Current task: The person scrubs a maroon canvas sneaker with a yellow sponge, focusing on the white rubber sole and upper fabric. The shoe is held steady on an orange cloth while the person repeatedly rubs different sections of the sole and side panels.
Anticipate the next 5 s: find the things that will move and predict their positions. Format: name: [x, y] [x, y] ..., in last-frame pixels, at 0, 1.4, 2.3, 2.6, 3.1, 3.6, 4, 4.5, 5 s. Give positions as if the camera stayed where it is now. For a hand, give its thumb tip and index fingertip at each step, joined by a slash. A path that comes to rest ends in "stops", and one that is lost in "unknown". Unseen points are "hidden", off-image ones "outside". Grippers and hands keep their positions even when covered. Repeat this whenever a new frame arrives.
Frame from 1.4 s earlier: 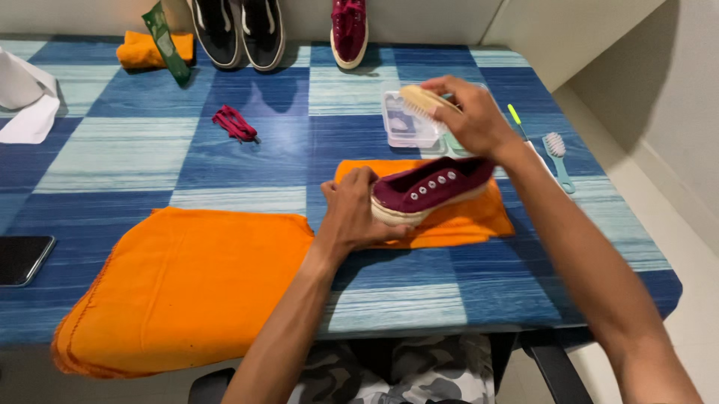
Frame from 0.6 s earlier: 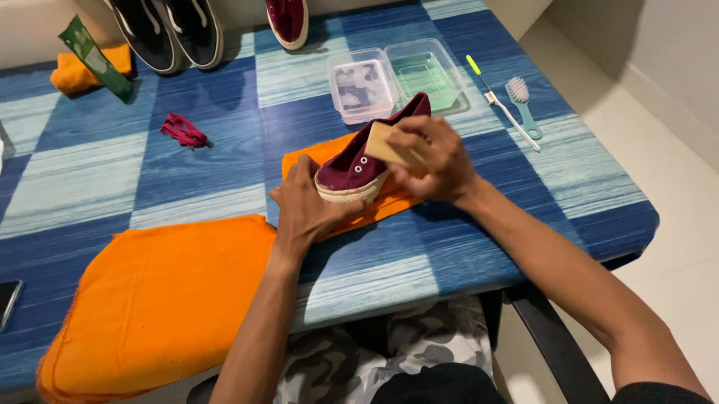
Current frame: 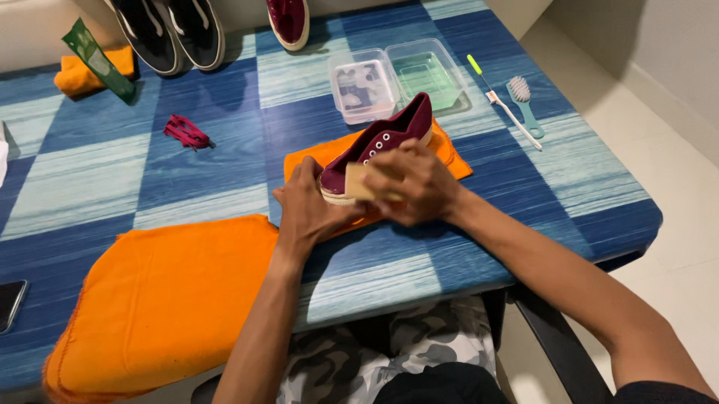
yellow wooden block scrub brush: [372, 183] [357, 181] [369, 162] [392, 133] [397, 135] [418, 122] [369, 190] [378, 175] [375, 179]
left hand: [371, 211]/[323, 180] [371, 216]/[325, 182] [371, 214]/[324, 183] [370, 213]/[326, 181] [368, 214]/[326, 181] [371, 206]/[327, 161] [368, 209]/[357, 174] stops
right hand: [373, 197]/[365, 180] [356, 196]/[356, 179] [368, 178]/[370, 160] [385, 150]/[392, 133] [389, 149]/[395, 132] [410, 132]/[420, 114] [366, 207]/[364, 186] [374, 191]/[364, 163] [368, 198]/[359, 171]

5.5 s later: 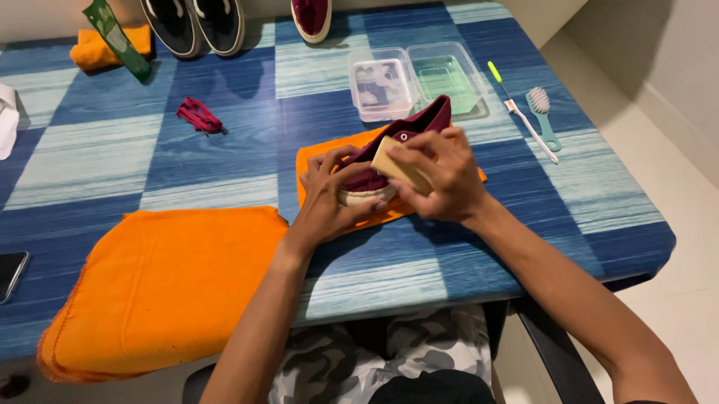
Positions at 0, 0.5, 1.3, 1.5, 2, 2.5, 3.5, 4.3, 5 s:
yellow wooden block scrub brush: [401, 164] [408, 154] [410, 166] [423, 143] [409, 162] [411, 158] [397, 180] [401, 175] [408, 161]
right hand: [388, 183]/[387, 152] [399, 170]/[398, 138] [396, 186]/[396, 149] [407, 157]/[417, 125] [393, 181]/[396, 139] [397, 178]/[399, 140] [391, 202]/[382, 176] [397, 194]/[385, 170] [403, 179]/[396, 151]

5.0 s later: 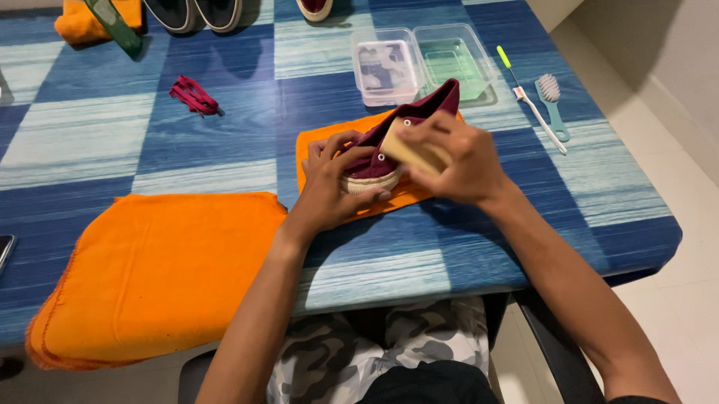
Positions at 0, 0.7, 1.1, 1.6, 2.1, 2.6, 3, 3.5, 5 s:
yellow wooden block scrub brush: [412, 148] [415, 156] [419, 148] [430, 133] [406, 170] [417, 157] [446, 124] [430, 139] [431, 141]
left hand: [383, 195]/[377, 154] [387, 198]/[377, 156] [385, 197]/[377, 154] [386, 197]/[380, 148] [386, 198]/[383, 147] [385, 198]/[382, 148] [378, 201]/[381, 148] [369, 205]/[381, 147] [369, 205]/[381, 148]
right hand: [406, 167]/[400, 138] [409, 177]/[402, 148] [410, 167]/[405, 138] [416, 151]/[422, 123] [395, 192]/[394, 163] [401, 176]/[406, 142] [427, 137]/[445, 108] [415, 156]/[425, 126] [414, 158]/[424, 129]

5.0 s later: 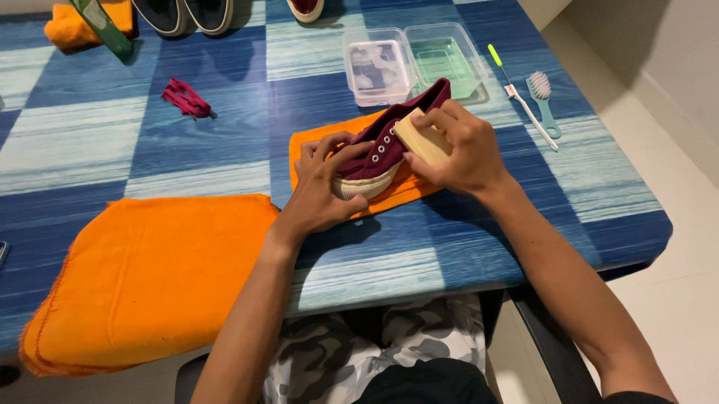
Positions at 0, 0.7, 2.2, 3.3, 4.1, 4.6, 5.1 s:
maroon canvas sneaker without laces: [392, 139] [392, 139] [390, 139] [386, 122] [388, 124] [386, 126] [380, 126]
yellow wooden block scrub brush: [424, 138] [432, 131] [441, 120] [382, 166] [399, 145] stops
left hand: [364, 204]/[374, 146] [363, 204]/[374, 148] [369, 203]/[373, 152] [355, 135]/[354, 134] [361, 139]/[359, 138] [360, 136]/[353, 133] [352, 134]/[349, 136]
right hand: [407, 156]/[417, 127] [418, 150]/[429, 122] [424, 136]/[435, 106] [369, 188]/[364, 150] [390, 163]/[394, 138] [389, 168]/[395, 149] [387, 164]/[390, 144]

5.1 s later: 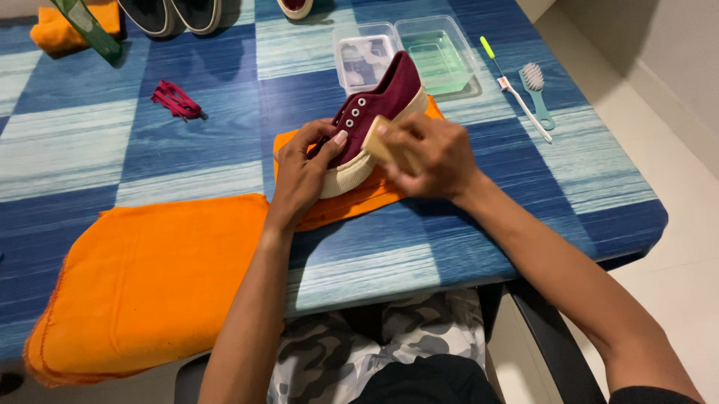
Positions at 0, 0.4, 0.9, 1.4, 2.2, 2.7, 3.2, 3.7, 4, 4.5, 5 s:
maroon canvas sneaker without laces: [373, 123] [373, 127] [375, 134] [375, 137] stops
yellow wooden block scrub brush: [391, 145] [379, 163] [374, 165] [395, 144] [374, 147] [374, 151] [402, 117] [416, 136] [411, 131] [414, 153] [400, 172]
left hand: [345, 132]/[342, 134] [347, 136]/[342, 138] [354, 143]/[346, 146] [359, 151]/[352, 153] [356, 155]/[354, 152] [357, 154]/[355, 152] [359, 154]/[353, 151] [358, 150]/[352, 151] [356, 150]/[351, 149] [356, 150]/[352, 151] [341, 140]/[349, 153]
right hand: [381, 162]/[384, 141] [371, 180]/[366, 155] [366, 182]/[363, 157] [385, 165]/[391, 135] [364, 164]/[365, 136] [362, 169]/[366, 142] [389, 134]/[399, 106] [410, 153]/[413, 131] [400, 151]/[399, 125] [408, 170]/[409, 152] [396, 192]/[393, 171]

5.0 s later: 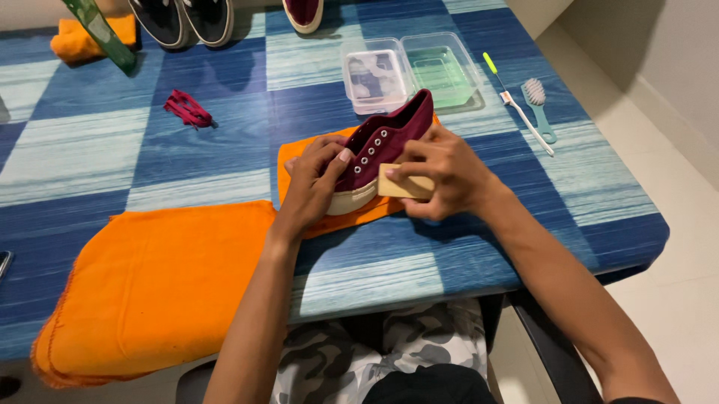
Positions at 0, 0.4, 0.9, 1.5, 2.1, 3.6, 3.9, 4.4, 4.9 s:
yellow wooden block scrub brush: [406, 182] [380, 179] [394, 176] [399, 153] [411, 129] [426, 129] [408, 138] [400, 157] [408, 147]
left hand: [349, 150]/[356, 163] [349, 150]/[355, 166] [346, 149]/[357, 169] [337, 148]/[357, 167] [341, 153]/[359, 164] [369, 173]/[366, 159] [368, 174]/[365, 162] [369, 174]/[365, 159] [364, 168]/[360, 158]
right hand: [401, 201]/[399, 181] [374, 193]/[370, 172] [387, 195]/[387, 171] [388, 169]/[390, 141] [397, 140]/[407, 108] [417, 137]/[420, 114] [396, 148]/[401, 132] [387, 172]/[387, 146] [398, 163]/[404, 137]

